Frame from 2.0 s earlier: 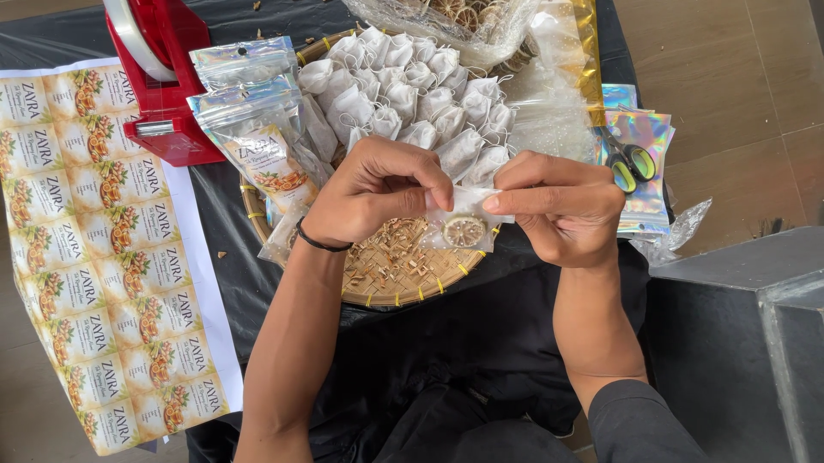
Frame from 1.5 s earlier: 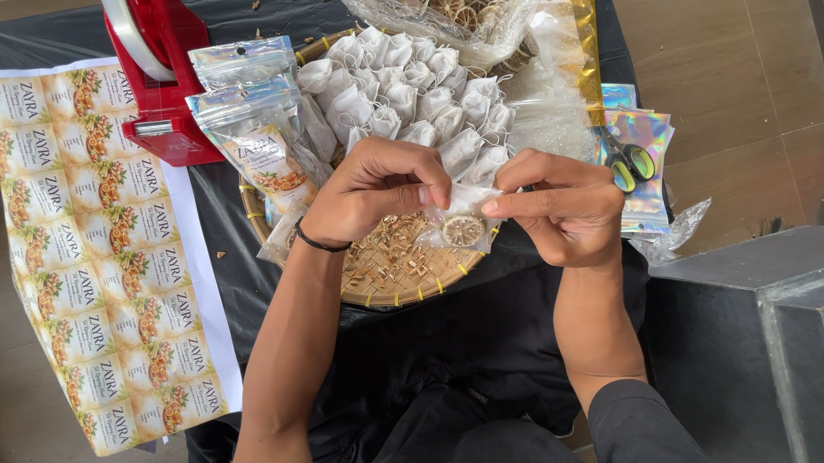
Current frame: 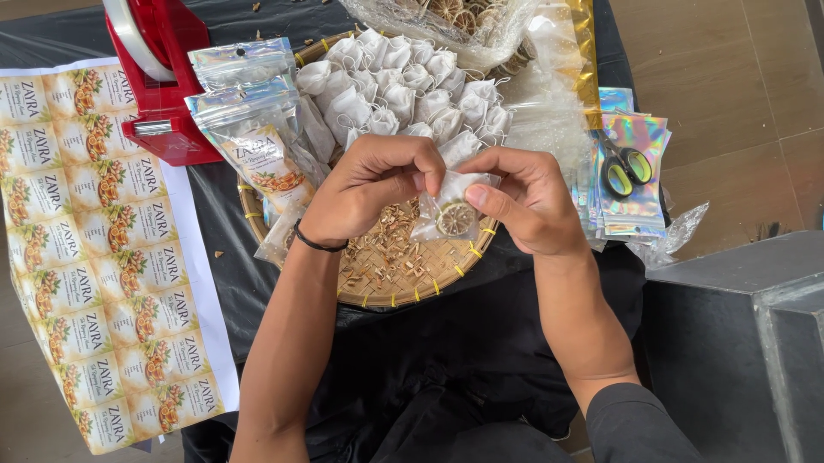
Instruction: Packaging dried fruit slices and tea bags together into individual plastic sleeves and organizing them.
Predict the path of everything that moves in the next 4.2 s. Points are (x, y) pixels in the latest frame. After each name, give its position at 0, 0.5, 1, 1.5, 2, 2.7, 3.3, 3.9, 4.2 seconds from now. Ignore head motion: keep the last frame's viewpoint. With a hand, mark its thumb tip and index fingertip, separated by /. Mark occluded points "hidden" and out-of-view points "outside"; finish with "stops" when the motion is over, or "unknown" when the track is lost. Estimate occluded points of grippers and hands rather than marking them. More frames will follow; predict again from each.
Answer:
clear plastic sleeve with tea bag and dried citrus slice: (455, 211) (438, 208) (433, 213) (422, 215) stops
small piece of clear tape: hidden hidden hidden hidden hidden hidden (112, 129) (124, 152) (125, 150)
left hand: (427, 179)/(436, 196) (428, 186)/(439, 189) (386, 227)/(395, 198) (48, 131)/(53, 148) (106, 65)/(117, 100) (80, 77)/(99, 107) (113, 149)/(127, 188) (124, 155)/(138, 195) (127, 153)/(142, 191)
right hand: (469, 188)/(455, 179) (454, 181)/(443, 178) (442, 193)/(443, 185) (435, 204)/(446, 190) stops

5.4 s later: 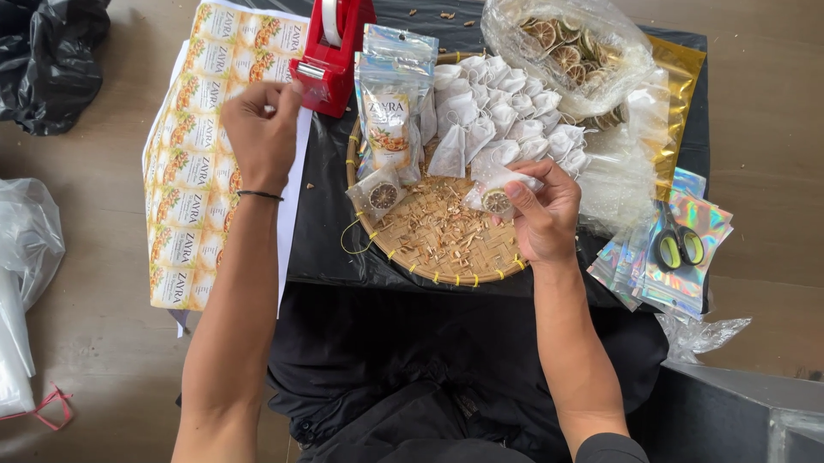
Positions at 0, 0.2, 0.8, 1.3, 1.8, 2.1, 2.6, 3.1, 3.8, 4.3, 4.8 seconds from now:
clear plastic sleeve with tea bag and dried citrus slice: (497, 194) (494, 195) (496, 198) (509, 197) (525, 184) (518, 187) (516, 190) (516, 188) (512, 187) stops
small piece of clear tape: (300, 85) (270, 58) (269, 57) (532, 147) (527, 164) (519, 169) (517, 172) hidden hidden hidden hidden
left hand: (295, 88)/(290, 121) (275, 66)/(274, 92) (279, 67)/(269, 71) (537, 156)/(531, 142) (528, 174)/(528, 163) (516, 175)/(522, 168) (512, 185)/(511, 174) (518, 190)/(504, 183) (512, 182)/(499, 184) stops
right hand: (511, 187)/(520, 183) (510, 189)/(519, 183) (511, 189)/(520, 185) (522, 189)/(532, 184) (527, 176)/(550, 167) (522, 176)/(540, 174) (518, 177)/(528, 180) (518, 176)/(518, 176) (520, 181)/(515, 176) (510, 180)/(510, 183) (525, 176)/(518, 190)

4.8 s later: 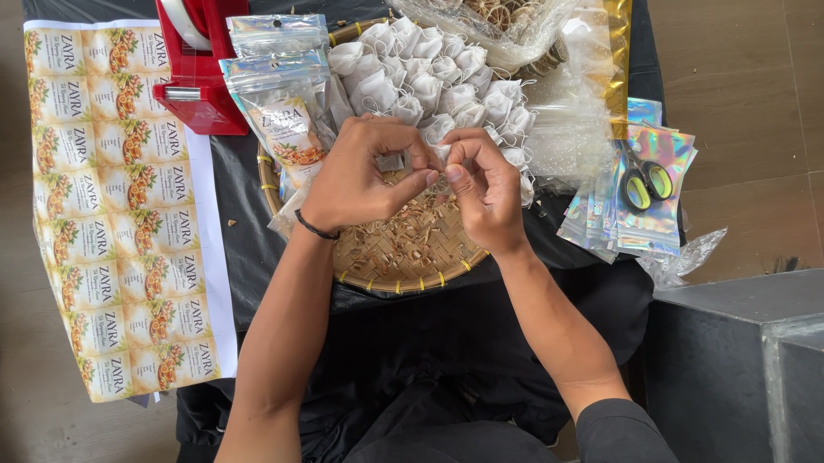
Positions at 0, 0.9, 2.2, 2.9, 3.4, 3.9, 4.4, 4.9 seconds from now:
left hand: (430, 176)/(422, 183) (432, 170)/(428, 165) (441, 184)/(431, 189) (431, 174)/(423, 181) (426, 169)/(420, 177) (421, 169)/(413, 179) stops
right hand: (451, 160)/(448, 175) (468, 152)/(467, 168) (464, 160)/(466, 173) (469, 161)/(470, 173) (461, 159)/(467, 171) (461, 163)/(464, 170) (458, 164)/(461, 169) (450, 168)/(460, 174)

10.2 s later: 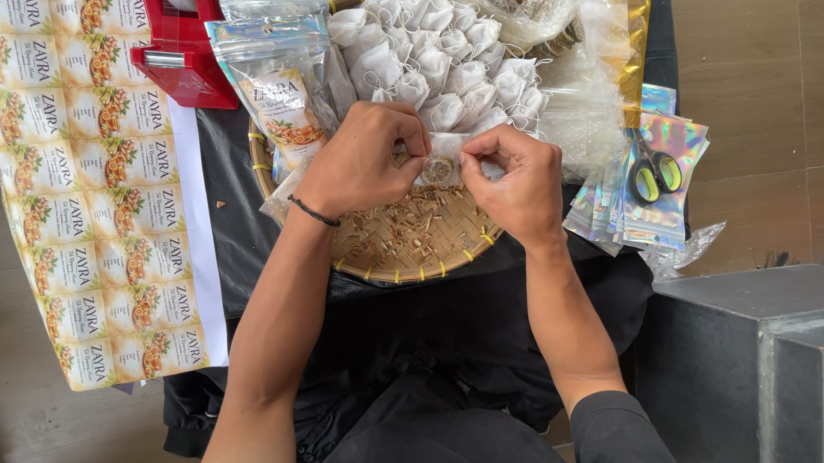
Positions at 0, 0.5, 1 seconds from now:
right hand: (467, 157)/(466, 154) (463, 157)/(464, 157) (450, 152)/(464, 156)

